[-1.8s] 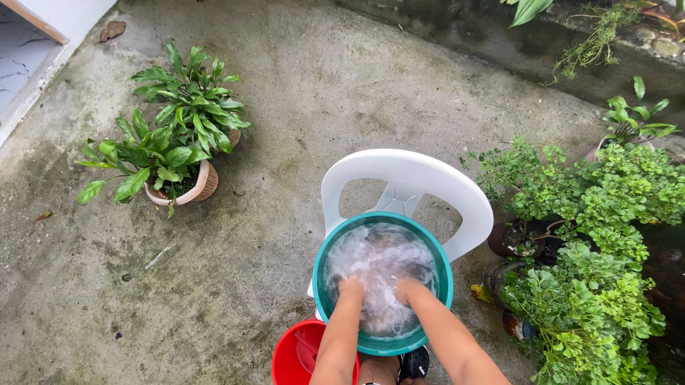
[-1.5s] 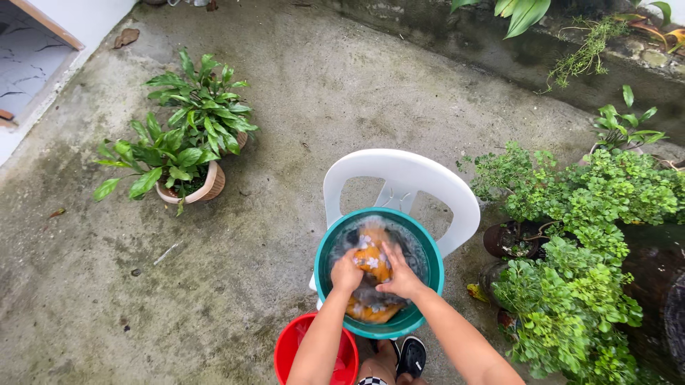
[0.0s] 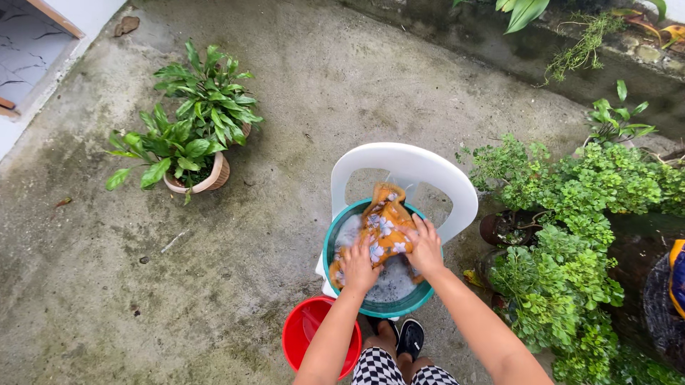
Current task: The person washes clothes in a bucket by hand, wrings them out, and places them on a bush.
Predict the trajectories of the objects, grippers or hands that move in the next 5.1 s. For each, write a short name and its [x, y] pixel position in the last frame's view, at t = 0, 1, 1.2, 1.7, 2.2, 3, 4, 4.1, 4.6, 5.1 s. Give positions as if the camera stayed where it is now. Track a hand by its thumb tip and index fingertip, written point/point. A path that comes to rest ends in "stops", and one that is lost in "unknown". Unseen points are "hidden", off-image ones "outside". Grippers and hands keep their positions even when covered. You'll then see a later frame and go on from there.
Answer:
orange floral cloth: [381, 233] [387, 242] [384, 235] [395, 216] [446, 227] outside outside outside stops
left hand: [381, 270]/[366, 237] [370, 251]/[370, 238] [369, 246]/[371, 231] [398, 242]/[405, 225] [462, 261]/[470, 245] outside outside outside outside outside
right hand: [406, 253]/[398, 228] [396, 272]/[401, 228] [396, 275]/[415, 215] [402, 263]/[445, 194] [480, 282]/[523, 220] outside outside outside outside outside

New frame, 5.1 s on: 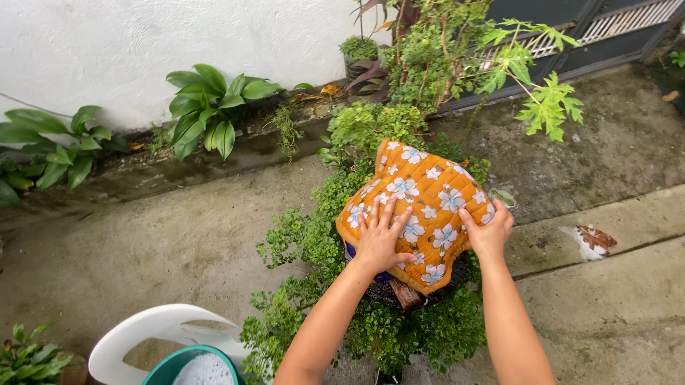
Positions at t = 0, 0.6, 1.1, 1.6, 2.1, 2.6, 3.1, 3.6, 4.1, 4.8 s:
orange floral cloth: [417, 214] [411, 198] stops
green plastic bucket: [195, 370] [195, 370] [195, 370] [195, 370] outside outside outside outside outside outside
left hand: [415, 266]/[410, 210] [305, 318]/[279, 287] outside outside outside outside outside outside outside outside
right hand: [462, 212]/[496, 202] [303, 298]/[305, 270] outside outside outside outside outside outside outside outside

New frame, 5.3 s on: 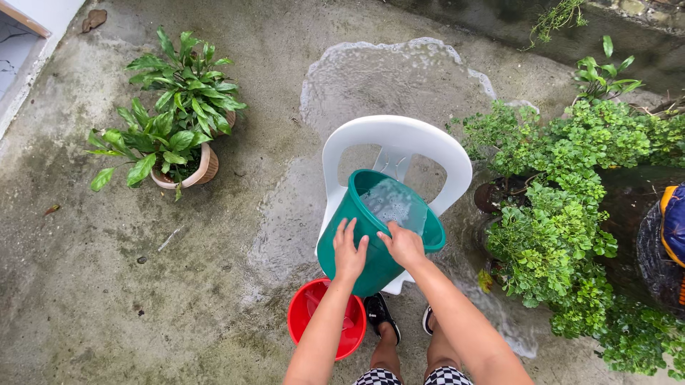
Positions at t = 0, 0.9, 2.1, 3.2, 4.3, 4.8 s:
green plastic bucket: [378, 231] [354, 246] [365, 261] [391, 318] outside outside
left hand: [367, 238]/[353, 219] [386, 239]/[368, 211] [424, 249]/[405, 217] [415, 329]/[408, 306] outside outside
right hand: [379, 235]/[390, 231] [372, 261]/[371, 246] [406, 265]/[402, 263] [416, 351]/[413, 338] outside outside

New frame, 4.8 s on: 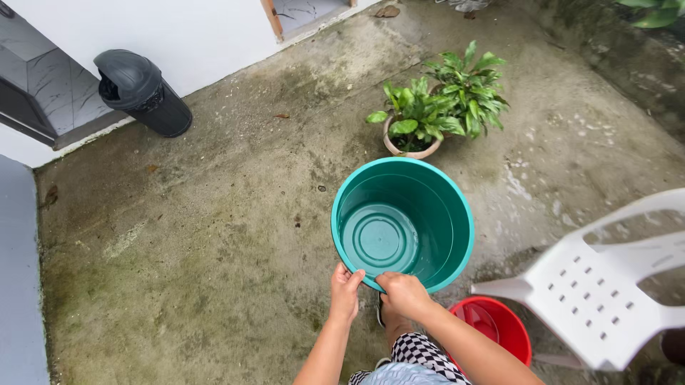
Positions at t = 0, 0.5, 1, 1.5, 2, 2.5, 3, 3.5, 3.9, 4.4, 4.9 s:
green plastic bucket: [400, 227] [346, 102] [308, 8] outside outside outside outside outside outside outside outside
left hand: [361, 269]/[358, 265] [319, 137]/[317, 137] [286, 37]/[285, 37] outside outside outside outside outside outside outside outside
right hand: [385, 296]/[382, 286] [342, 149]/[337, 142] [301, 42]/[297, 35] outside outside outside outside outside outside outside outside

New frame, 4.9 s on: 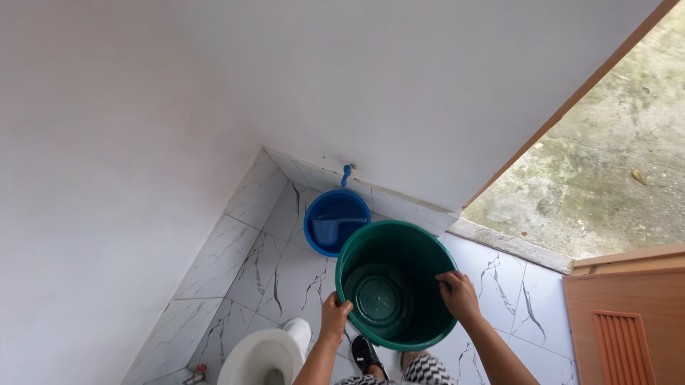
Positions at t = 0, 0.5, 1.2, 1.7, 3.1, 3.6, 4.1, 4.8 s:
green plastic bucket: [396, 286] [384, 280] [294, 259] [293, 256] [301, 242] [335, 225] stops
blue plastic basin: [337, 222] [337, 222] [337, 222] [345, 218] [378, 254] [394, 262] stops
blue water dipper: [329, 229] [329, 229] [329, 229] [349, 223] [369, 263] [384, 274] stops
left hand: [351, 303]/[348, 303] [345, 304]/[343, 303] [271, 301]/[270, 300] [277, 294]/[277, 294] [297, 280]/[294, 279] [325, 254]/[323, 256] [329, 247]/[326, 246] [358, 255]/[351, 245]
right hand: [441, 283]/[437, 276] [424, 271]/[421, 266] [354, 234]/[353, 232] [348, 246]/[347, 245] [401, 272]/[399, 271] [377, 261]/[376, 257] [348, 248]/[348, 247] [366, 268]/[369, 261]

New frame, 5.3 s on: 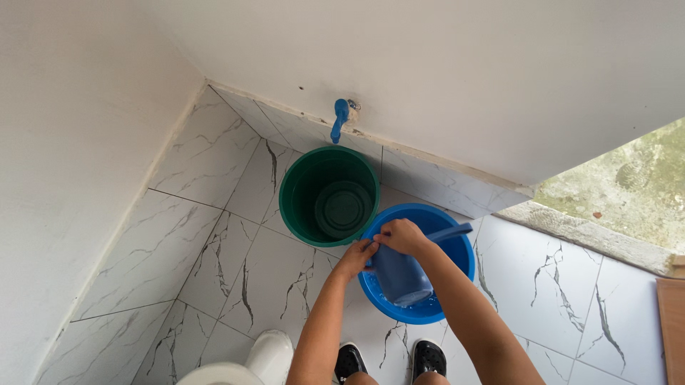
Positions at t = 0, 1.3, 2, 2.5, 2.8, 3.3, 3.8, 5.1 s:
blue plastic basin: [417, 263] [417, 263] [417, 263] [417, 263] [417, 263] [417, 263] [417, 263] [418, 282]
blue water dipper: [405, 269] [337, 216] [343, 216] stops
left hand: [377, 242]/[376, 242] [371, 240]/[352, 229] [375, 210]/[372, 203] [326, 132]/[330, 120] [335, 131]/[339, 118] [333, 148]/[337, 138] [376, 258]/[363, 244] [366, 283]/[362, 270]
right hand: [377, 238]/[384, 238] [399, 242]/[397, 229] [399, 235]/[401, 217] [335, 123]/[342, 97] [349, 121]/[344, 100] [343, 132]/[350, 102] [426, 245]/[435, 227] [471, 289]/[475, 288]

